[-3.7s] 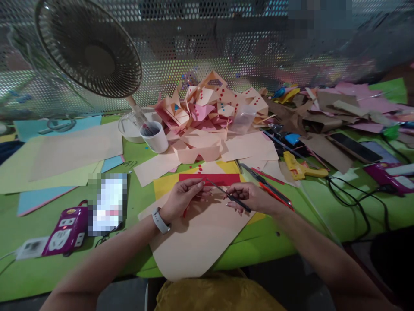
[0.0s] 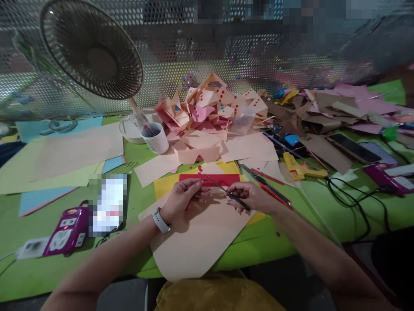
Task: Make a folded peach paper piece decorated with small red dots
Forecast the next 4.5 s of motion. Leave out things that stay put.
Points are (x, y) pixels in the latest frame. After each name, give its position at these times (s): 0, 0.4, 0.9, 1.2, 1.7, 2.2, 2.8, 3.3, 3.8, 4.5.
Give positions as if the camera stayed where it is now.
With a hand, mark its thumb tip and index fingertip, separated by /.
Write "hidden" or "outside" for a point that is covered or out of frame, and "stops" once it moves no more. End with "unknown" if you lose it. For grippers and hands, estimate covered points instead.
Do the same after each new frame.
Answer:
thin red paper strip: (188, 206) (188, 206) (191, 202) stops

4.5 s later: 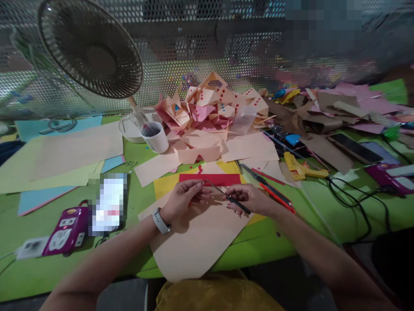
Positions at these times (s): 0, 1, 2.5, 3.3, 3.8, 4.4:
black-handled scissors: (230, 199) (229, 199) (229, 199) (256, 162) (264, 173) (268, 169)
thin red paper strip: (191, 201) (192, 200) (192, 200) (188, 183) (163, 178) hidden
left hand: (205, 182)/(208, 188) (205, 181)/(206, 188) (205, 182)/(207, 188) (195, 169)/(196, 170) (176, 172)/(173, 171) (165, 166)/(165, 157)
right hand: (225, 209)/(225, 201) (225, 208)/(224, 199) (224, 209)/(225, 201) (254, 177)/(253, 164) (263, 177)/(263, 170) (272, 175)/(269, 169)

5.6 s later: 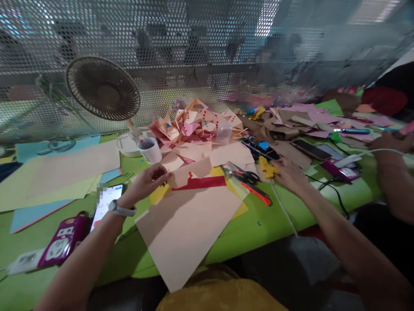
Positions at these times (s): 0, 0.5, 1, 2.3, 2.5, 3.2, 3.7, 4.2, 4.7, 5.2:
folded peach paper strip: (191, 171) (199, 198) (197, 197) (191, 200) (191, 199) (195, 197) stops
yellow hot glue gun: (268, 168) (267, 153) (217, 166) (201, 205) (199, 210) (200, 214) (197, 219) stops
left hand: (171, 175)/(166, 177) (181, 198)/(174, 202) (181, 203)/(175, 204) (180, 215)/(174, 205) (180, 217)/(175, 207) (180, 215)/(178, 203) (179, 218)/(178, 206) (180, 217)/(177, 206) (179, 217)/(176, 204) (179, 218)/(174, 207)
right hand: (276, 174)/(272, 163) (266, 161)/(270, 157) (212, 174)/(213, 172) unknown

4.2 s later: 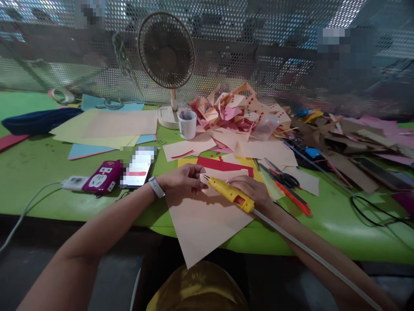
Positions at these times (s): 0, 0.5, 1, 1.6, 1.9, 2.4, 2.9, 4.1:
folded peach paper strip: (225, 176) (226, 176) (226, 175) (221, 176) (220, 178) (224, 177) (222, 175) (211, 137)
yellow hot glue gun: (232, 194) (234, 194) (235, 193) (233, 191) (254, 180) (350, 155) (328, 171) (320, 173)
left hand: (208, 188)/(205, 179) (207, 188)/(205, 177) (207, 189)/(202, 178) (205, 189)/(201, 178) (204, 187)/(201, 176) (207, 185)/(201, 177) (207, 182)/(200, 175) (189, 159)/(185, 152)
right hand: (231, 191)/(227, 187) (232, 191)/(229, 188) (233, 191)/(229, 188) (229, 194)/(229, 189) (248, 194)/(243, 195) (320, 165)/(323, 161) (318, 179)/(321, 169) (315, 167)/(309, 164)

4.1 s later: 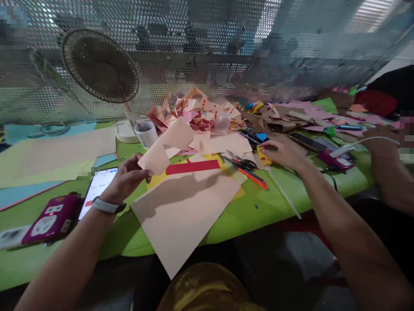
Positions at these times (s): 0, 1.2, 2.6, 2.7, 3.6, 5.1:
folded peach paper strip: (166, 146) (178, 148) (178, 152) (179, 153) (172, 155) (175, 155)
black metal-tipped tweezers: (232, 162) (232, 162) (224, 163) (224, 162) (212, 164) (210, 160)
left hand: (148, 173)/(144, 166) (155, 173)/(151, 167) (158, 177)/(153, 168) stops
right hand: (262, 150)/(259, 148) (250, 167)/(250, 163) (222, 156)/(226, 158) (217, 161)/(224, 163) (199, 163)/(200, 167) (197, 161)/(198, 163)

